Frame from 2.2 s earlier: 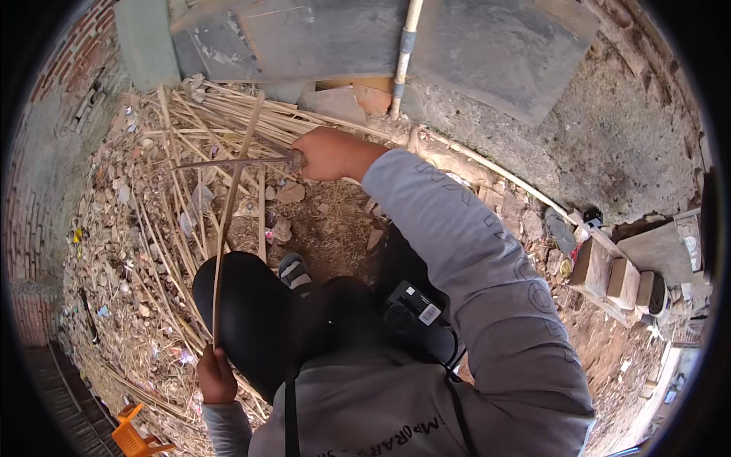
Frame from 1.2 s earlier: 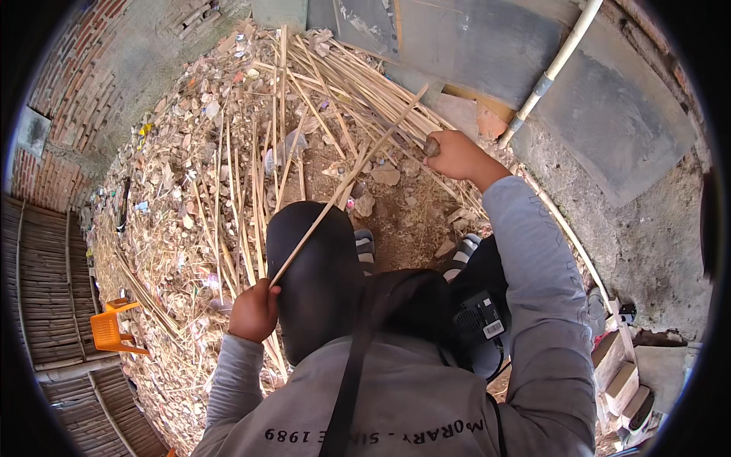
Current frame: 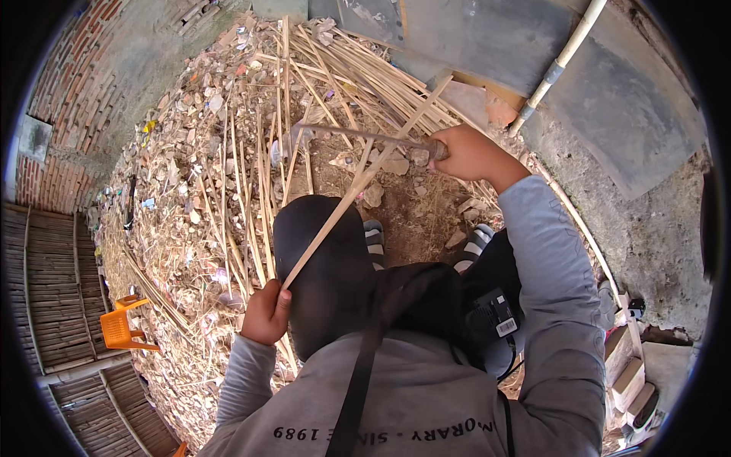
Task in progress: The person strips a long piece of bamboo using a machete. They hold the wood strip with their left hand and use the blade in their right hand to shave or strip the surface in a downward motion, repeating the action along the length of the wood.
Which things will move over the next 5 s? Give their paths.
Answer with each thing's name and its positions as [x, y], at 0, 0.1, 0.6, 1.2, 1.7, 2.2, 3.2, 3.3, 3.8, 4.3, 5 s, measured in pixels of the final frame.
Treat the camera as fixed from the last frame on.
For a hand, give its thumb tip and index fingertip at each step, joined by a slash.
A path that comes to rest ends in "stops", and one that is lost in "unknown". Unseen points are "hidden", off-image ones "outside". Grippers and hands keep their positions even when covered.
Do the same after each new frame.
long bamboo strip: [356, 189] [361, 187] [355, 183] [348, 183] [359, 185] [361, 185] [356, 170] [358, 172] [342, 162] [345, 161] [350, 169]
machete: [372, 136] [383, 120] [351, 165] [375, 130] [366, 148] [360, 143] [393, 105] [407, 94] [377, 109] [385, 108] [413, 98]
left hand: [292, 291]/[280, 303] [288, 287]/[277, 300] [281, 284]/[274, 299] [290, 287]/[278, 297] [284, 284]/[275, 296] [285, 283]/[275, 297] [282, 272]/[274, 288] [282, 270]/[276, 287] [275, 271]/[275, 287] stops
right hand: [434, 171]/[435, 158] [436, 158]/[440, 146] [424, 171]/[422, 157] [437, 165]/[436, 156] [437, 170]/[432, 160] [431, 166]/[434, 152] [449, 144]/[454, 134] [454, 137]/[460, 129] [436, 148]/[440, 136] [440, 144]/[448, 126] [447, 143]/[454, 133]

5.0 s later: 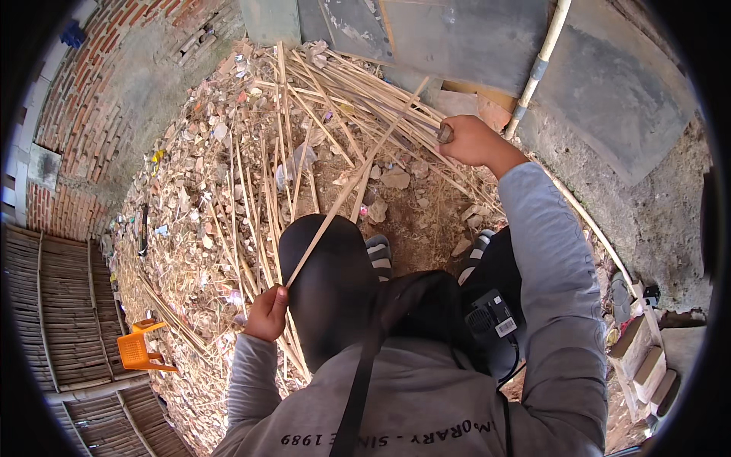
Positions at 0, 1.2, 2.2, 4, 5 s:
long bamboo strip: [347, 189] [357, 199] [364, 213] [358, 199] [358, 198]
machete: [400, 114] [373, 154] [365, 176] [389, 146] [378, 162]
left hand: [284, 287]/[285, 307] [288, 292]/[285, 310] [290, 307]/[292, 323] [297, 290]/[290, 306] [294, 288]/[286, 305]
right hand: [436, 153]/[443, 143] [432, 181]/[434, 165] [428, 190]/[429, 173] [431, 178]/[437, 166] [425, 192]/[427, 174]

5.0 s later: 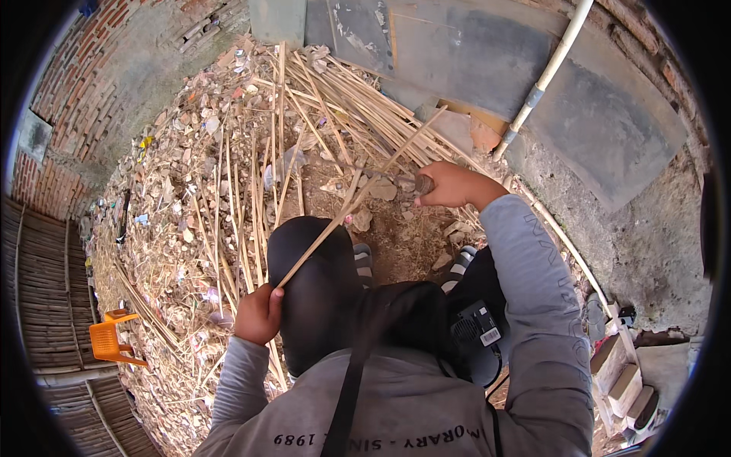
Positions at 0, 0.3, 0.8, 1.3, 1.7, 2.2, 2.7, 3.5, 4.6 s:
machete: [375, 173] [367, 170] [352, 187] [398, 151] [391, 146] [349, 189] [390, 141] [350, 180] [339, 181]
right hand: [417, 206]/[421, 189] [423, 202]/[424, 187] [416, 207]/[416, 193] [436, 182]/[436, 176] [427, 189]/[429, 177] [411, 209]/[414, 194] [428, 184]/[434, 166] [414, 194]/[420, 176] [403, 202]/[400, 187]

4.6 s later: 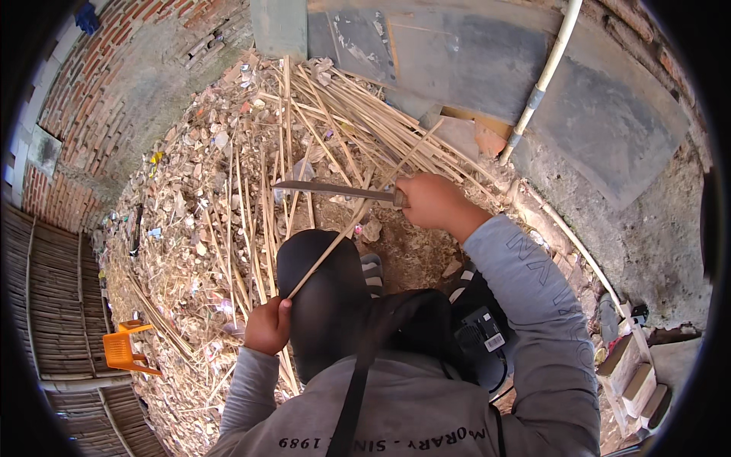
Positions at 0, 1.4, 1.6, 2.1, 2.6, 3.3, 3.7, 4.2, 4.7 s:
long bamboo strip: [358, 217] [343, 208] [356, 226] [360, 225] [350, 218] [348, 216] [355, 218] [364, 222] [363, 207]
machete: [345, 191] [364, 177] [351, 201] [359, 190] [343, 205] [366, 159] [405, 140] [455, 103] [402, 99]
left hand: [288, 299]/[282, 313] [290, 308]/[281, 320] [292, 317]/[284, 329] [293, 316]/[286, 330] [292, 312]/[287, 327] [291, 310]/[287, 327] [289, 310]/[283, 327] [289, 312]/[285, 329] [302, 296]/[291, 305]
right hand: [408, 209]/[405, 194] [423, 200]/[421, 189] [417, 206]/[418, 194] [417, 212]/[420, 198] [409, 220]/[406, 210] [417, 195]/[417, 185] [441, 173]/[442, 159] [467, 155]/[475, 148] [423, 167]/[426, 151]

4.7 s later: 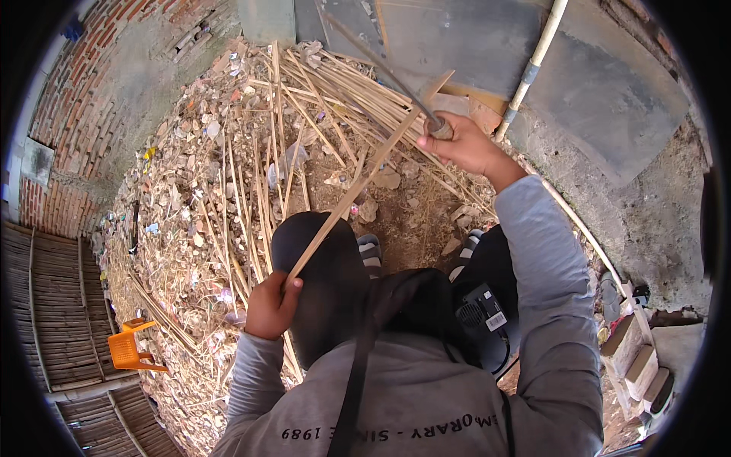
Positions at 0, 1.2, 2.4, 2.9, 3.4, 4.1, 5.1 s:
long bamboo strip: [358, 189] [368, 179] [361, 168] [366, 173] [375, 200] [388, 194] [389, 187]
machete: [394, 78] [392, 90] [361, 119] [394, 83] [394, 93] [388, 97] [379, 101]
left hand: [299, 282]/[288, 292] [292, 304]/[283, 309] [291, 285]/[283, 293] [272, 281]/[260, 269] unknown
right hand: [417, 146]/[421, 131] [425, 126]/[437, 112] [393, 174]/[392, 160] [398, 152]/[394, 138] [400, 154]/[399, 144] [396, 160]/[395, 152] [393, 165]/[392, 153]

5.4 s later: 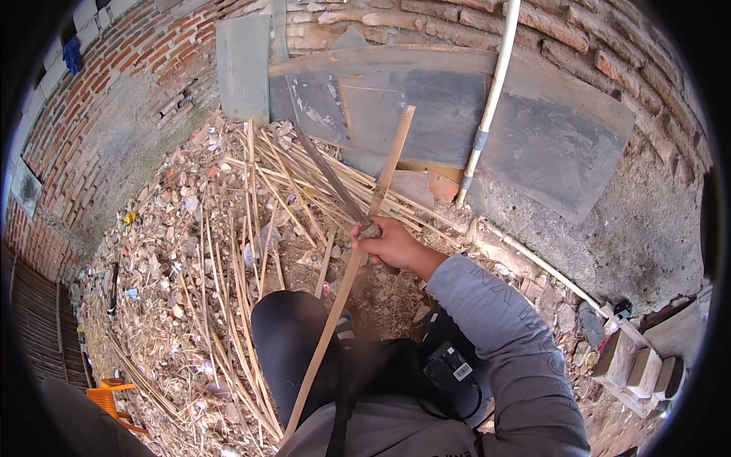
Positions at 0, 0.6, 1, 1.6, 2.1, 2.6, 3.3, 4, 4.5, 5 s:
long bamboo strip: [349, 274] [355, 275] [351, 260] [337, 268] [331, 265] [332, 272] [343, 270] [324, 265] [339, 266] [336, 267]
machete: [339, 189] [349, 179] [350, 165] [317, 203] [323, 235] [305, 270] [343, 217] [340, 235] [367, 201] [331, 241]
left hand: outside/[112, 449] [233, 414]/[192, 354] [301, 403]/[282, 394] [279, 388]/[274, 399] [281, 382]/[275, 395] [280, 384]/[272, 397] [279, 380]/[272, 394] [276, 375]/[271, 388] stops
right hand: [354, 246]/[354, 237] [362, 237]/[362, 226] [350, 228]/[353, 218] [359, 241]/[361, 217] [369, 260]/[373, 247] [363, 272]/[366, 260] [389, 243]/[395, 232] [384, 259]/[386, 246] [401, 231]/[406, 220] [385, 255]/[386, 241]

